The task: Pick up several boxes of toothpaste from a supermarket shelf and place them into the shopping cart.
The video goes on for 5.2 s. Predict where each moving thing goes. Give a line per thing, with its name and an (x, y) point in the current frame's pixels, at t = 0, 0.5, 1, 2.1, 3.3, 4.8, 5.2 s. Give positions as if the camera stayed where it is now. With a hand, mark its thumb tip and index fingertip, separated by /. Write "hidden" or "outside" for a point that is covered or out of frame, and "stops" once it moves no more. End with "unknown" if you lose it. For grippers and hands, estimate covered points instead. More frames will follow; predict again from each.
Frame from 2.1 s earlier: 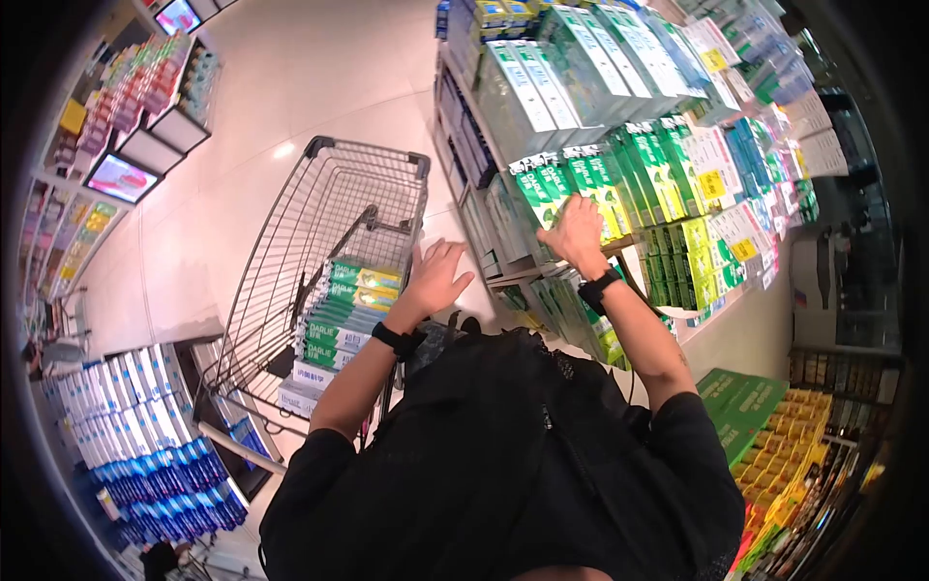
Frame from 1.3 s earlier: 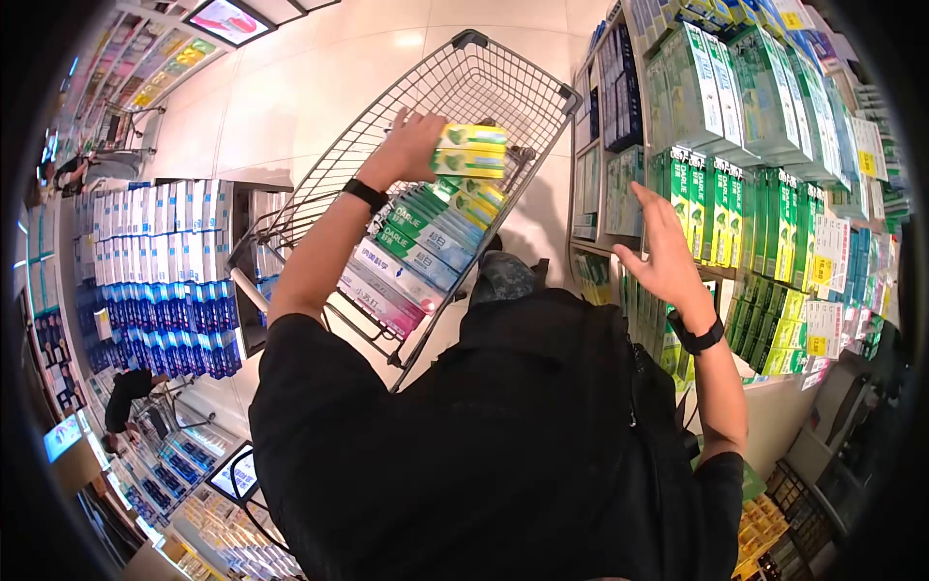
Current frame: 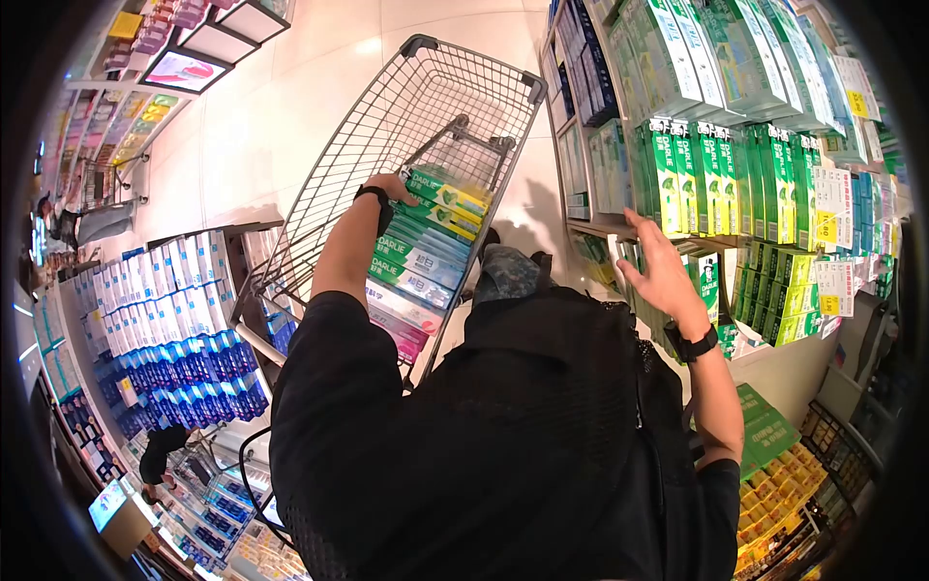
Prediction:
green and yellow toothpaste twin pack: (717, 180) (717, 180) (717, 180) (691, 166) (436, 206) (436, 197) (436, 197)
left hand: (416, 205)/(402, 195) (400, 206)/(394, 179) (430, 190)/(439, 166) (473, 198)/(464, 164) (406, 213)/(428, 174) (513, 213)/(511, 178) (521, 218)/(516, 183)
right hand: (624, 260)/(630, 207) (618, 256)/(624, 205) (660, 213)/(673, 190) (678, 199)/(712, 181) (613, 264)/(615, 201) (653, 188)/(691, 182) (655, 186)/(696, 183)

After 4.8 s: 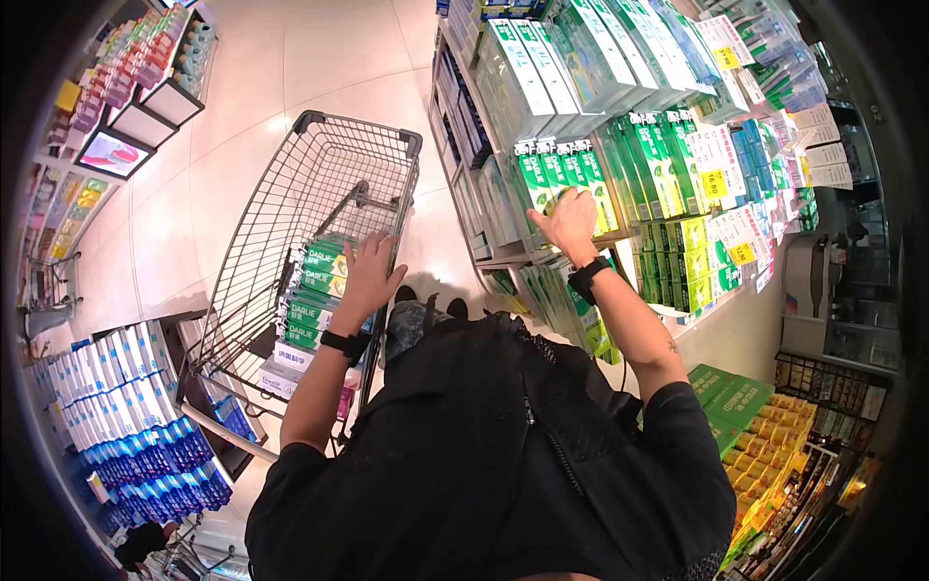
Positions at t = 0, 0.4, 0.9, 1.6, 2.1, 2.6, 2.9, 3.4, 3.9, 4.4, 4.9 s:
metal shopping cart: (312, 261) (312, 261) (312, 261) (312, 261) (312, 261) (312, 261) (312, 261) (312, 261) (312, 261) (312, 261) (320, 309)
green and yellow toothpaste twin pack: (543, 184) (543, 184) (541, 186) (425, 273) (346, 281) (354, 277) (354, 277) (351, 269) (353, 264) (384, 106) (384, 106)
left hand: (401, 265)/(393, 233) (409, 268)/(399, 237) (425, 269)/(415, 237) (423, 295)/(423, 242) (313, 295)/(325, 252) (349, 286)/(339, 256) (359, 303)/(359, 262) (369, 290)/(366, 253) (297, 249)/(287, 256) (241, 430)/(215, 427) (302, 459)/(277, 444)
right hand: (532, 209)/(569, 193) (533, 207)/(575, 192) (529, 215)/(568, 182) (473, 305)/(452, 239) (479, 287)/(463, 231) (489, 286)/(473, 235) (492, 291)/(478, 242) (492, 288)/(478, 242) (492, 287)/(477, 245) (488, 322)/(474, 300) (457, 363)/(440, 346)

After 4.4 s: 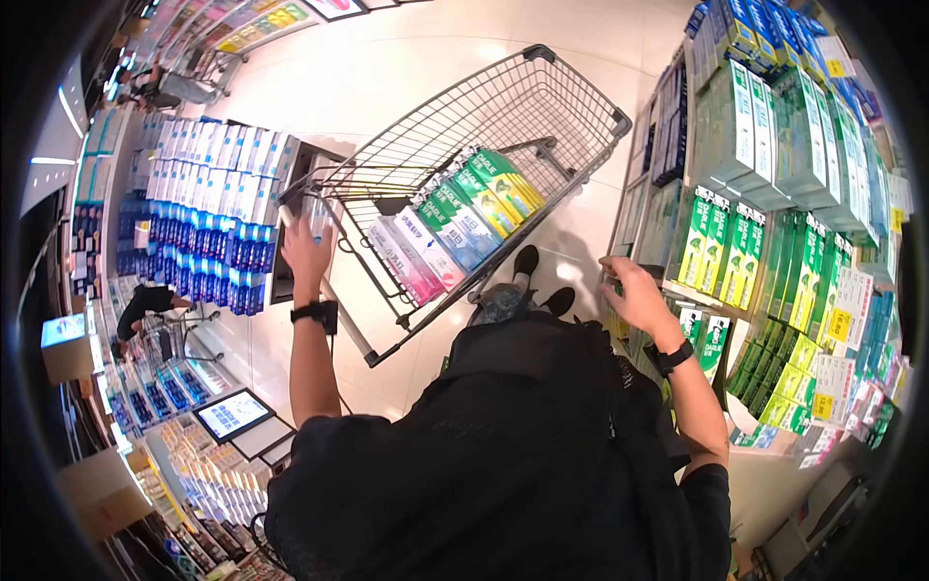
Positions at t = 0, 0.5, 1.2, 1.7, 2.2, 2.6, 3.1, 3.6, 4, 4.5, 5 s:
metal shopping cart: (462, 189) (469, 192) (488, 167) (516, 154) (527, 125) (546, 103) (551, 75) (554, 57) (564, 53) (546, 51) (539, 84)
left hand: (327, 236)/(307, 219) (357, 296)/(346, 270) (377, 278)/(378, 260) (397, 209)/(384, 187) (407, 179)/(402, 158) (434, 152)/(425, 129) (448, 112)/(441, 98) (451, 94)/(451, 79) (445, 96)/(447, 76) (422, 87)/(444, 75) (396, 122)/(424, 113)
right hand: (606, 283)/(607, 258) (559, 300)/(555, 276) (453, 349)/(474, 335) (521, 315)/(533, 309) (543, 279)/(555, 271) (569, 241)/(581, 236) (580, 189)/(586, 183) (595, 109)/(613, 109) (683, 85)/(696, 76) (534, 125)/(537, 133) (494, 168)/(519, 173)

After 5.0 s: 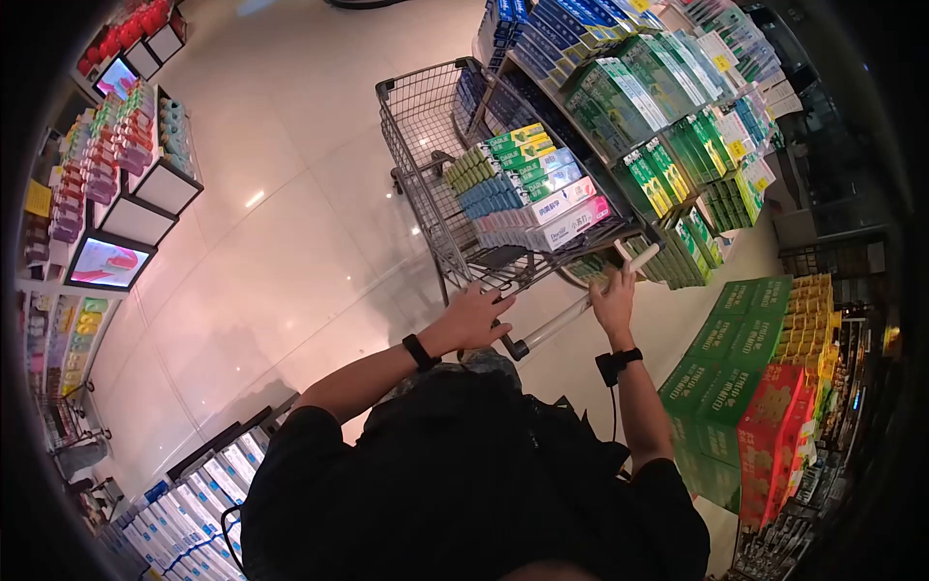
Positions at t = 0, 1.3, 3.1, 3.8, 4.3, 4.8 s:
metal shopping cart: (496, 189) (504, 203) (530, 150) stops
green and white toothpaste box: (630, 97) (630, 97) (627, 78) (599, 80) (494, 133) (483, 157)
left hand: (506, 326)/(512, 296) (279, 206)/(281, 211) (402, 36)/(404, 41) (444, 16)/(444, 20) (486, 11)/(483, 15) outside/(446, 2)
right hand: (593, 281)/(608, 268) (592, 314)/(633, 308) (596, 47)/(610, 38) (590, 42)/(611, 44) (499, 113)/(511, 129) (500, 147)/(509, 151)

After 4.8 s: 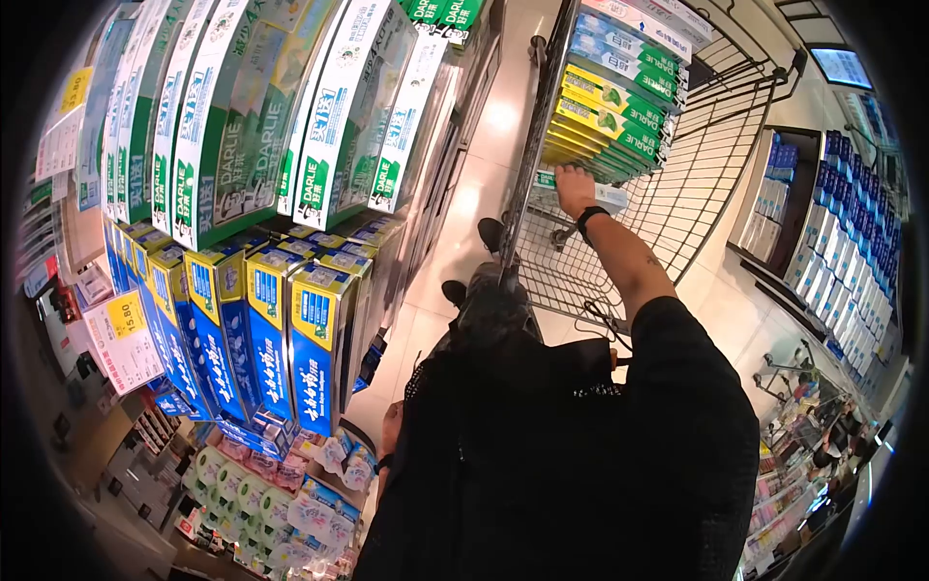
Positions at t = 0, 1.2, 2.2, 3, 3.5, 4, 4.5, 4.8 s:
green and white toothpaste box: (578, 192) (568, 200) (570, 244) (570, 244) (570, 244) hidden hidden hidden
green and white toothpaste box: (344, 109) (344, 109) (344, 109) (419, 175) (634, 259) (573, 200) (563, 182) (578, 201)
left hand: (402, 398)/(407, 396) (401, 390)/(406, 384) (409, 370)/(412, 364) (423, 386)/(426, 385) (401, 362)/(401, 354) (392, 377)/(394, 374) stops
right hand: (566, 183)/(562, 169) (570, 192)/(568, 179) (423, 189)/(375, 177) (478, 182)/(442, 156) (642, 262)/(651, 227) (569, 193)/(572, 170) (581, 204)/(597, 198) (580, 231)/(592, 232)

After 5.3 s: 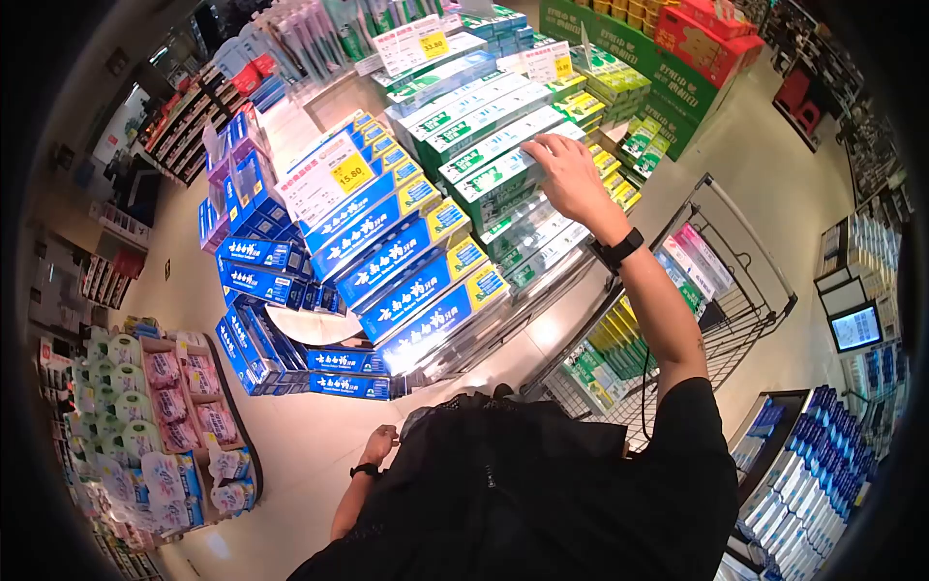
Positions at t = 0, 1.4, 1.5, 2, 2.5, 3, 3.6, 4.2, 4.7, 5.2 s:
green and white toothpaste box: (518, 163) (598, 369) (597, 368) (603, 364) (599, 372) (599, 372) (599, 372) (599, 372) hidden hidden
green and white toothpaste box: (501, 142) (501, 142) (501, 142) (501, 142) (501, 142) (501, 142) (533, 162) (647, 344) (600, 364) (603, 365)
left hand: (394, 425)/(398, 425) (395, 398)/(397, 403) (389, 400)/(390, 404) (386, 405)/(386, 410) (394, 404)/(394, 405) (393, 426)/(400, 424) (404, 461)/(403, 463) (400, 427)/(405, 420) (398, 401)/(397, 403) (391, 411)/(395, 417)
right hand: (554, 176)/(531, 142) (605, 370)/(616, 358) (604, 367)/(614, 356) (623, 369)/(636, 367) (599, 390)/(606, 395) (547, 196)/(539, 168) (535, 173)/(514, 157) (663, 336)/(680, 312) (601, 354)/(610, 342) (621, 377)/(641, 377)

